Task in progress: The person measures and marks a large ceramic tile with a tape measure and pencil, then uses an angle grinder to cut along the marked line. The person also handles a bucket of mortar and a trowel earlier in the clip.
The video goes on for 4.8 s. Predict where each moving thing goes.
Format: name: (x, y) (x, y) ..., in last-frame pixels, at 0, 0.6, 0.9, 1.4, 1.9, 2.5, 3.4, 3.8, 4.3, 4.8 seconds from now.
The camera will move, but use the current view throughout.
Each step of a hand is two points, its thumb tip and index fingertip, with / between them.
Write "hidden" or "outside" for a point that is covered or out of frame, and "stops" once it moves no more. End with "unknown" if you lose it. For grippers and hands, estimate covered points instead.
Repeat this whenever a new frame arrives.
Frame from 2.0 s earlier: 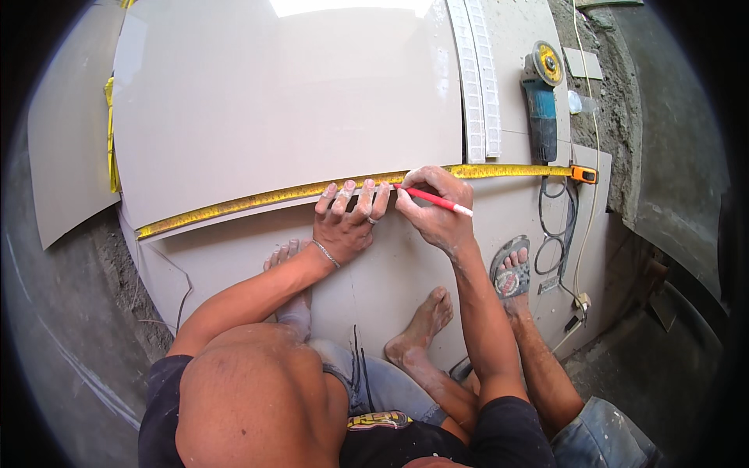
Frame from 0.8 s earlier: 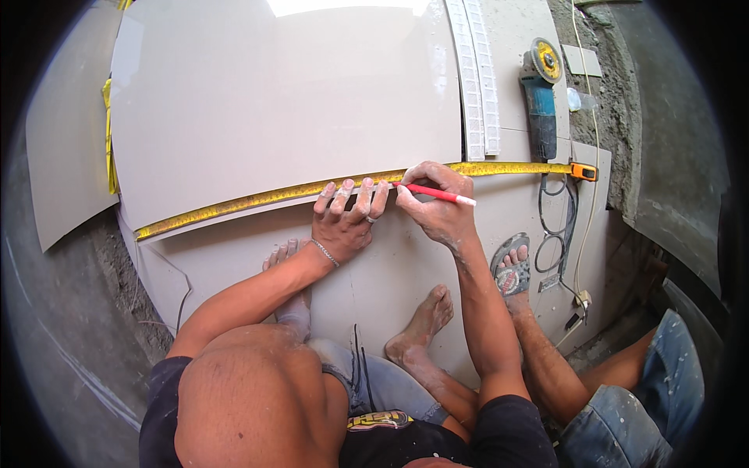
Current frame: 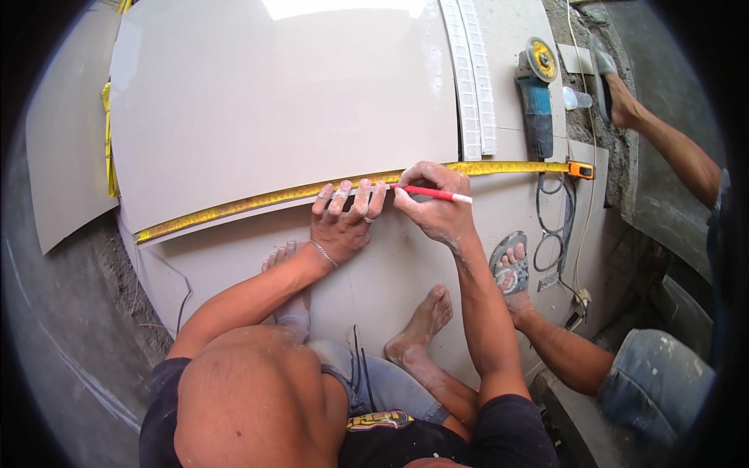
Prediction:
orange tape measure with yellow blade: (580, 170) (606, 183) (624, 193) (606, 185) (648, 189) hidden outside outside outside outside
red pencil with white end: (432, 193) (560, 149) (557, 148) (565, 156) (626, 166) (654, 49) (594, 13) (581, 9) (567, 0) outside
left hand: (358, 211)/(381, 187) (351, 229)/(373, 184) (343, 214)/(354, 186) (244, 189)/(241, 182) (266, 202)/(261, 196) outside outside outside outside outside
right hand: (402, 192)/(408, 187) (559, 162)/(554, 149) (564, 161)/(560, 158) (573, 173)/(574, 160) (629, 184)/(630, 176) (662, 72)/(657, 55) (598, 21)/(594, 17) (589, 13)/(589, 14) (561, 7)/(559, 4) outside

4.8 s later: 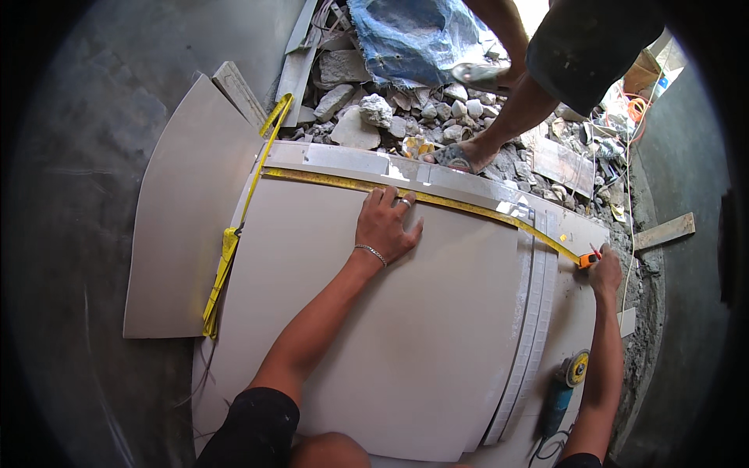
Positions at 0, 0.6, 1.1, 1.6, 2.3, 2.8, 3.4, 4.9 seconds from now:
red pencil with white end: (597, 253) (569, 241) (542, 232) (533, 230) (535, 228) (532, 228) (530, 228) (531, 242)
left hand: (417, 221)/(409, 196) (418, 221)/(411, 195) (418, 222)/(411, 193) (415, 224)/(414, 194) (423, 228)/(422, 194) (465, 241)/(459, 202) (482, 245)/(479, 209) (476, 239)/(474, 211)
right hand: (600, 261)/(601, 254) (520, 223)/(519, 227) (519, 220)/(519, 221) (513, 218)/(511, 224) (516, 217)/(513, 231) (514, 218)/(513, 228) (514, 217)/(515, 225) (547, 225)/(525, 222)

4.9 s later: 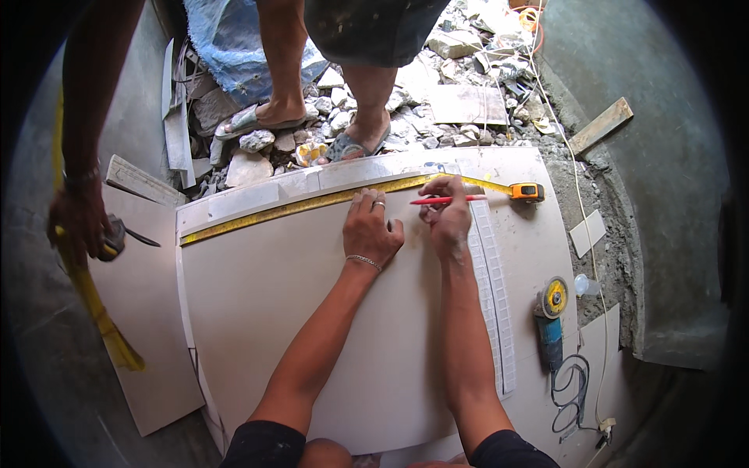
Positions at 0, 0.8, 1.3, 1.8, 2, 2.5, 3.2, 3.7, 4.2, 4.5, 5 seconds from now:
red pencil with white end: (446, 200) (420, 197) (419, 196) (419, 197) (421, 197) (420, 197) (421, 196) (424, 193) (506, 219) (585, 405) outside
left hand: (390, 219)/(378, 193) (392, 217)/(382, 192) (394, 217)/(383, 192) (394, 218)/(383, 192) (395, 219)/(383, 192) (394, 219)/(382, 192) (396, 220)/(382, 192) (401, 218)/(385, 192) (397, 215)/(383, 190) (359, 200)/(354, 181) (299, 176)/(300, 165)
right hand: (456, 176)/(431, 183) (396, 195)/(402, 191) (395, 194)/(401, 191) (394, 194)/(401, 192) (396, 194)/(402, 191) (396, 194)/(401, 192) (397, 194)/(403, 192) (400, 192)/(405, 189) (491, 210)/(495, 207) (570, 412)/(570, 411) outside

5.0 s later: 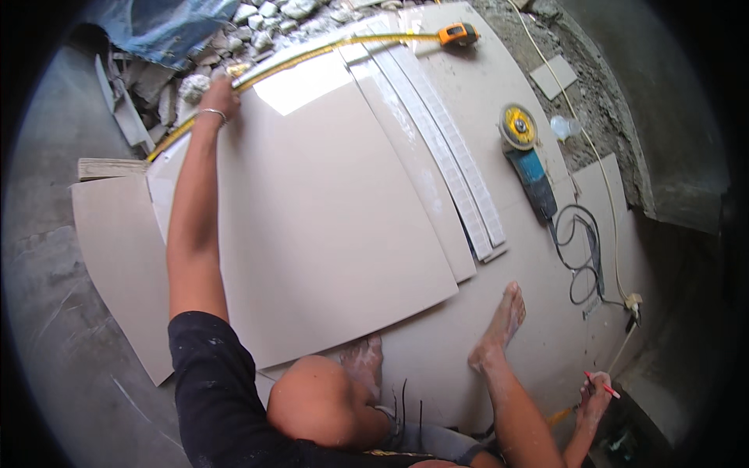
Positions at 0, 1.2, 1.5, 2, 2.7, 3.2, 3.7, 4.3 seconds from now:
orange tape measure with yellow blade: (458, 35) (475, 32) (480, 32) (494, 29) (516, 26) (527, 40) stops
red pencil with white end: (602, 385) (608, 367) (609, 362) (609, 354) (613, 347) (604, 348) (606, 343) (505, 221)
left hand: (233, 95)/(232, 87) (249, 48)/(234, 59) (278, 46)/(264, 54) (353, 49)/(340, 48) (399, 47)/(385, 47) (475, 18)/(469, 14) (378, 107)/(385, 98) (465, 318)/(475, 317)
right hand: (593, 380)/(591, 379) (598, 362)/(599, 360) (601, 353)/(600, 352) (600, 346)/(602, 345) (601, 342)/(603, 342) (593, 342)/(597, 341) (592, 336)/(596, 335) (498, 233)/(504, 213)

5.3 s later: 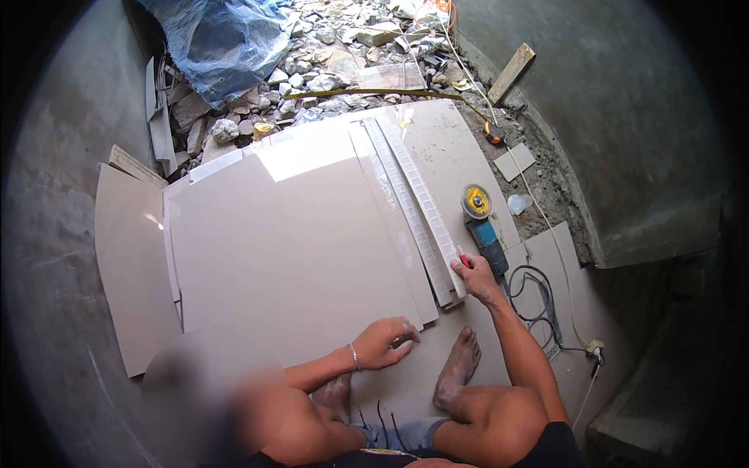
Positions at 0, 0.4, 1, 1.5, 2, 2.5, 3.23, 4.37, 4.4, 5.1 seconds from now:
red pencil with white end: (465, 260) (474, 324) (457, 333) (443, 340) (414, 336) (404, 336) (399, 336) (527, 323) (528, 327) (547, 332)
long narrow tile strip: (424, 199) (436, 203) (408, 227) (385, 226) (360, 259) (348, 246) (342, 248) (255, 214) (254, 212) (277, 208)
left hand: (409, 344)/(414, 340) (417, 238)/(419, 233) (436, 218)/(422, 209) (394, 224)/(397, 218) (354, 238)/(349, 234) (340, 234)/(334, 234) (345, 226)/(321, 236) (282, 252)/(284, 253) (281, 252)/(283, 254) (284, 237)/(296, 245)
right hand: (451, 262)/(453, 265) (484, 264)/(472, 287) (448, 323)/(428, 331) (414, 354)/(422, 345) (394, 352)/(400, 350) (385, 351)/(390, 350) (380, 349)/(381, 350) (511, 329)/(515, 331) (513, 333)/(515, 335) (539, 335)/(538, 339)

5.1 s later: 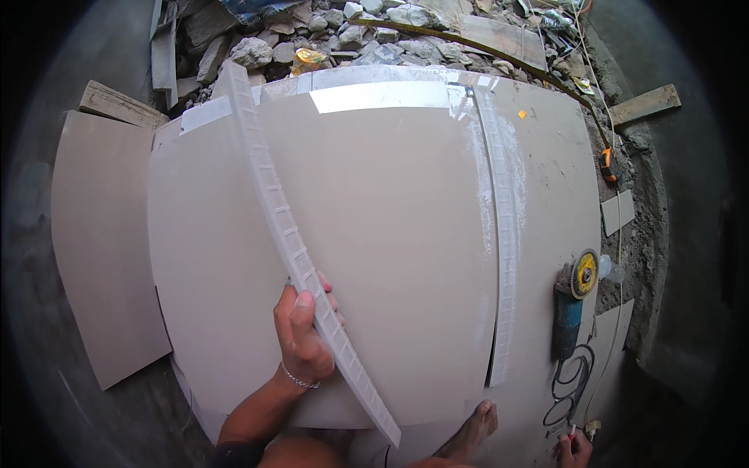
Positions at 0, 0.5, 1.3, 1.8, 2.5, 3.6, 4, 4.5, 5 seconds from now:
red pencil with white end: (571, 438) (441, 442) (407, 428) (405, 426) (402, 431) stops
long narrow tile strip: (294, 255) (384, 266) (384, 292) (373, 293) (377, 287) (380, 288) (381, 287) (379, 285) (372, 284)
left hand: (305, 288)/(325, 285) (403, 239)/(365, 254) (404, 256)/(360, 270) (361, 70)/(355, 63) (374, 72)/(368, 60) (371, 71)/(368, 58) (373, 69)/(369, 57) (367, 67)/(363, 56) (355, 52)/(352, 39)
right hand: (563, 438)/(560, 438) (414, 447)/(433, 432) (394, 418)/(391, 418) (393, 417)/(392, 417) (399, 420)/(394, 418) (402, 420)/(398, 418) stops

